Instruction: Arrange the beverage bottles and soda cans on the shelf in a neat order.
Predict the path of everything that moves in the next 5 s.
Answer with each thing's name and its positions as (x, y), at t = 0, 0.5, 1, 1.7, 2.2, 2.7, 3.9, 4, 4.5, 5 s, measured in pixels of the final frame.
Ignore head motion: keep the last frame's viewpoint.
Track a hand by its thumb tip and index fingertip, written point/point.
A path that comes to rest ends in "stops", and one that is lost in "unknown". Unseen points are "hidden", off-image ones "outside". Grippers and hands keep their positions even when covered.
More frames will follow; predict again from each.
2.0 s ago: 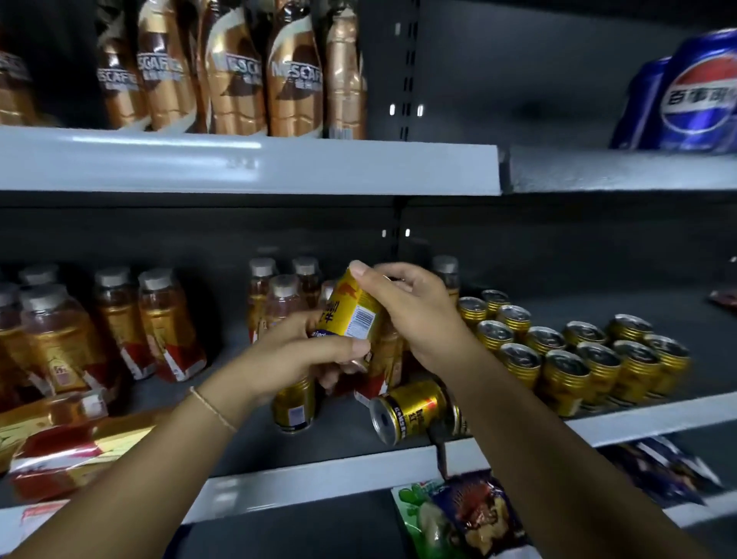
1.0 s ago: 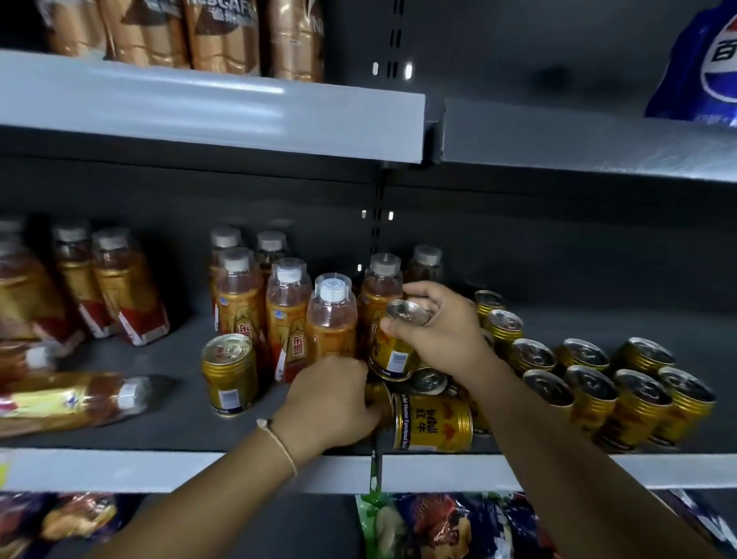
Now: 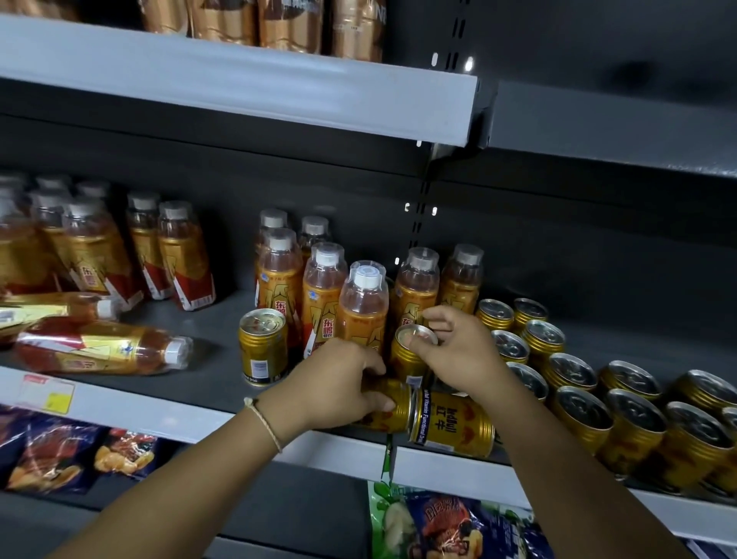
gold and red energy drink bottle: (362, 313) (364, 319) (368, 293) (222, 271) (169, 267) (141, 271) (130, 265) stops
left hand: (394, 399)/(389, 365) (363, 354)/(336, 354) (370, 338)/(347, 299) (223, 311)/(218, 264) (151, 293)/(145, 276) (122, 292)/(116, 294) (106, 292)/(86, 307) (107, 293)/(86, 308) (128, 289)/(137, 284) (217, 356)/(243, 355)
right hand: (402, 337)/(419, 310) (339, 317)/(362, 278) (348, 262)/(383, 259) (203, 206)/(255, 224) (124, 229)/(182, 230) (102, 245)/(144, 238) (91, 239)/(149, 230) (91, 241)/(150, 231) (166, 245)/(191, 240) (234, 334)/(261, 325)

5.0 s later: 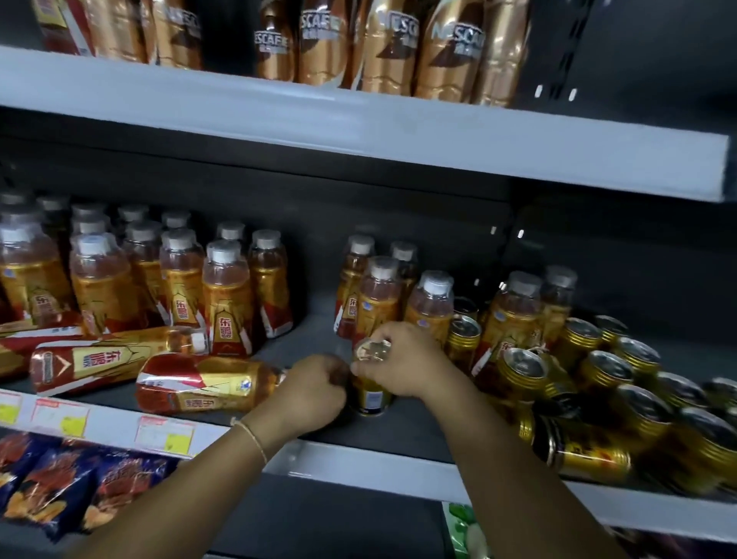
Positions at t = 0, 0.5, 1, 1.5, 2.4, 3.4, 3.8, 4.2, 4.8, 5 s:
gold Red Bull can: (372, 378) (404, 354) (486, 339) (479, 363) hidden (473, 369) stops
gold and red energy drink bottle: (554, 305) (554, 305) (554, 305) (554, 305) (551, 310) (595, 281) (657, 300) (585, 329) (370, 297) (325, 287)
left hand: (332, 388)/(355, 386) (370, 370)/(383, 334) (449, 362)/(462, 328) (449, 383)/(463, 377) (535, 341)/(545, 311) (581, 340)/(576, 306) (688, 360)/(631, 309) (633, 382)/(598, 339) (369, 357)/(350, 304) (326, 343)/(309, 299)
right hand: (350, 366)/(369, 354) (402, 319)/(413, 300) (489, 315)/(497, 288) (462, 359)/(471, 333) (561, 301)/(580, 313) (594, 268)/(610, 262) (684, 272)/(680, 277) (630, 257)/(597, 288) (359, 259)/(372, 265) (297, 261)/(320, 253)

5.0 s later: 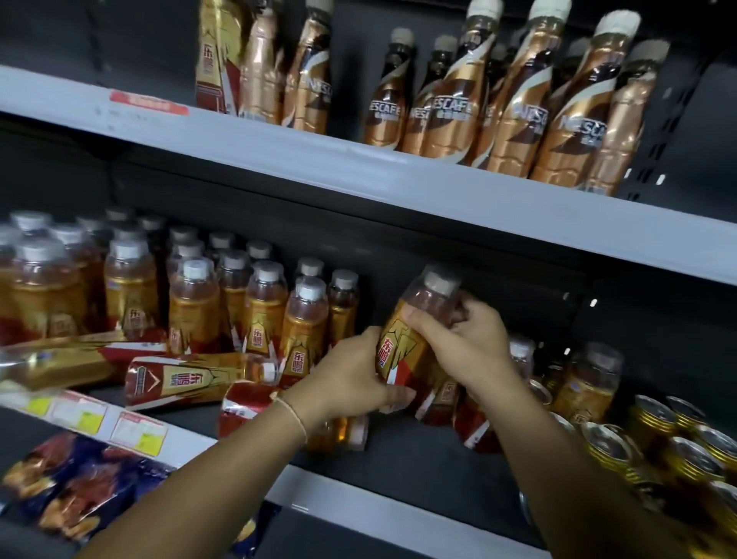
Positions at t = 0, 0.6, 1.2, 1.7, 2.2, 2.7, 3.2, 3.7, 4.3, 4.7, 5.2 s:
gold and red energy drink bottle: (412, 337) (366, 340) stops
gold and red energy drink bottle: (586, 388) (586, 388) (586, 388) (586, 388) (586, 388) (589, 389) (587, 383) (623, 373) (649, 380) (519, 396) (411, 367)
left hand: (415, 395)/(395, 347) (362, 391)/(351, 378) (364, 393)/(359, 362) (356, 387)/(347, 387) (454, 381)/(451, 376) (599, 416)/(572, 364) (597, 428)/(573, 409) (620, 421)/(587, 370) (675, 448)/(624, 381) (532, 448)/(524, 396) (408, 400)/(391, 373)
right hand: (404, 312)/(417, 305) (356, 327)/(371, 326) (356, 319)/(395, 305) (352, 324)/(390, 305) (485, 319)/(494, 316) (612, 363)/(621, 368) (574, 388)/(596, 379) (628, 359)/(642, 353) (678, 355)/(659, 356) (568, 328)/(557, 345) (407, 348)/(430, 316)

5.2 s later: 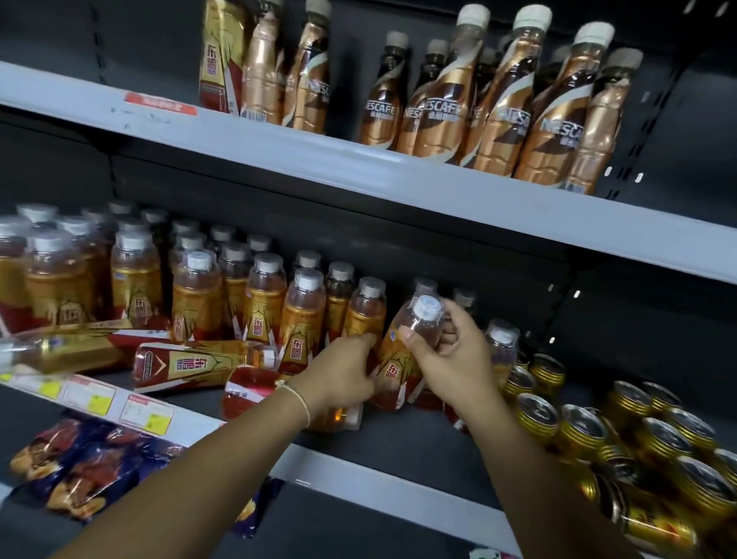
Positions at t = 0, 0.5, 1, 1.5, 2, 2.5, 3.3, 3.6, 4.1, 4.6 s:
gold and red energy drink bottle: (403, 352) (387, 356) stops
gold and red energy drink bottle: (78, 348) (78, 348) (78, 348) (78, 348) (78, 348) (78, 348) (78, 348) (51, 343) (53, 347) (71, 308)
left hand: (400, 382)/(384, 357) (376, 392)/(358, 380) (376, 381)/(349, 382) (373, 383)/(348, 379) (365, 387)/(359, 387) (310, 392)/(319, 361) (91, 339)/(110, 308) (20, 319)/(24, 308) (47, 314)/(37, 349) (61, 260)/(32, 290)
right hand: (399, 333)/(421, 303) (380, 338)/(399, 306) (378, 334)/(397, 305) (383, 339)/(401, 323) (403, 392)/(419, 374) (381, 386)/(385, 367) (182, 342)/(190, 321) (105, 333)/(116, 310) (67, 364)/(82, 317) (67, 339)/(114, 300)

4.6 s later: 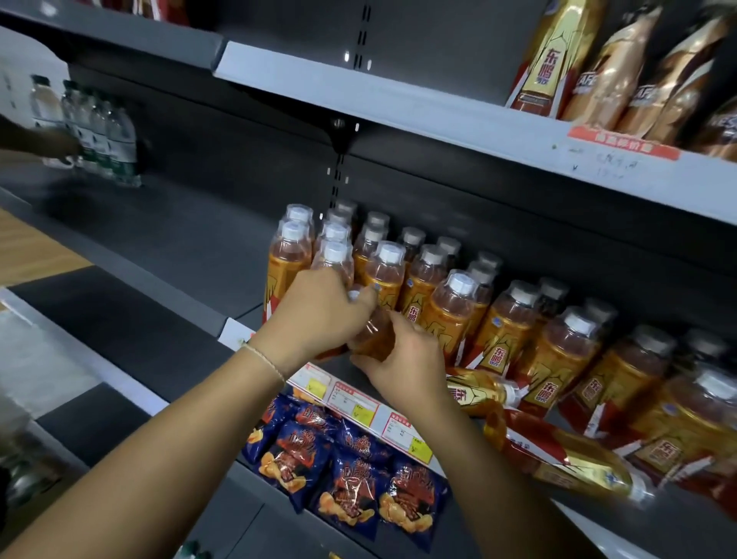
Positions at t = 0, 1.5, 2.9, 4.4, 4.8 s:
gold and red energy drink bottle: (469, 392) (463, 395) (489, 354) (458, 365) (456, 362)
left hand: (370, 280)/(342, 306) (446, 377)/(433, 366) (488, 397)/(450, 339) (463, 416)/(430, 360) (513, 422)/(497, 398)
right hand: (351, 352)/(378, 315) (472, 341)/(470, 340) (537, 333)/(538, 335) (453, 359)/(473, 337) (516, 380)/(524, 360)

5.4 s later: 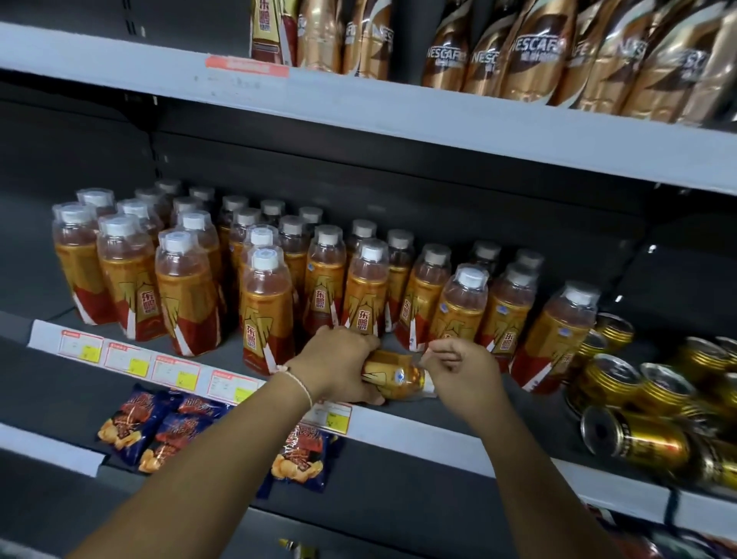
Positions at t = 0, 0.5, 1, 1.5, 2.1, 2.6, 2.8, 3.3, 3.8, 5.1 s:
gold Red Bull can: (637, 438) (637, 438) (637, 438) (637, 438) (637, 438) (637, 438) (637, 438) (637, 438) (659, 444) (624, 426)
gold and red energy drink bottle: (378, 372) (389, 350) (364, 332) (339, 320) stops
left hand: (384, 399)/(377, 357) (401, 363)/(393, 333) (376, 357)/(367, 318) (355, 346)/(340, 307) (369, 360)/(339, 376) (548, 359)/(550, 351) (586, 346)/(585, 342) (644, 409)/(614, 400) (664, 475)/(630, 432) (648, 462)/(608, 403)
right hand: (426, 355)/(425, 347) (429, 318)/(435, 310) (370, 294)/(385, 277) (334, 284)/(353, 259) (375, 290)/(389, 279) (643, 339)/(622, 333) (721, 366)/(701, 350) (699, 393)/(689, 358) (693, 418)/(675, 419) (638, 424)/(634, 381)

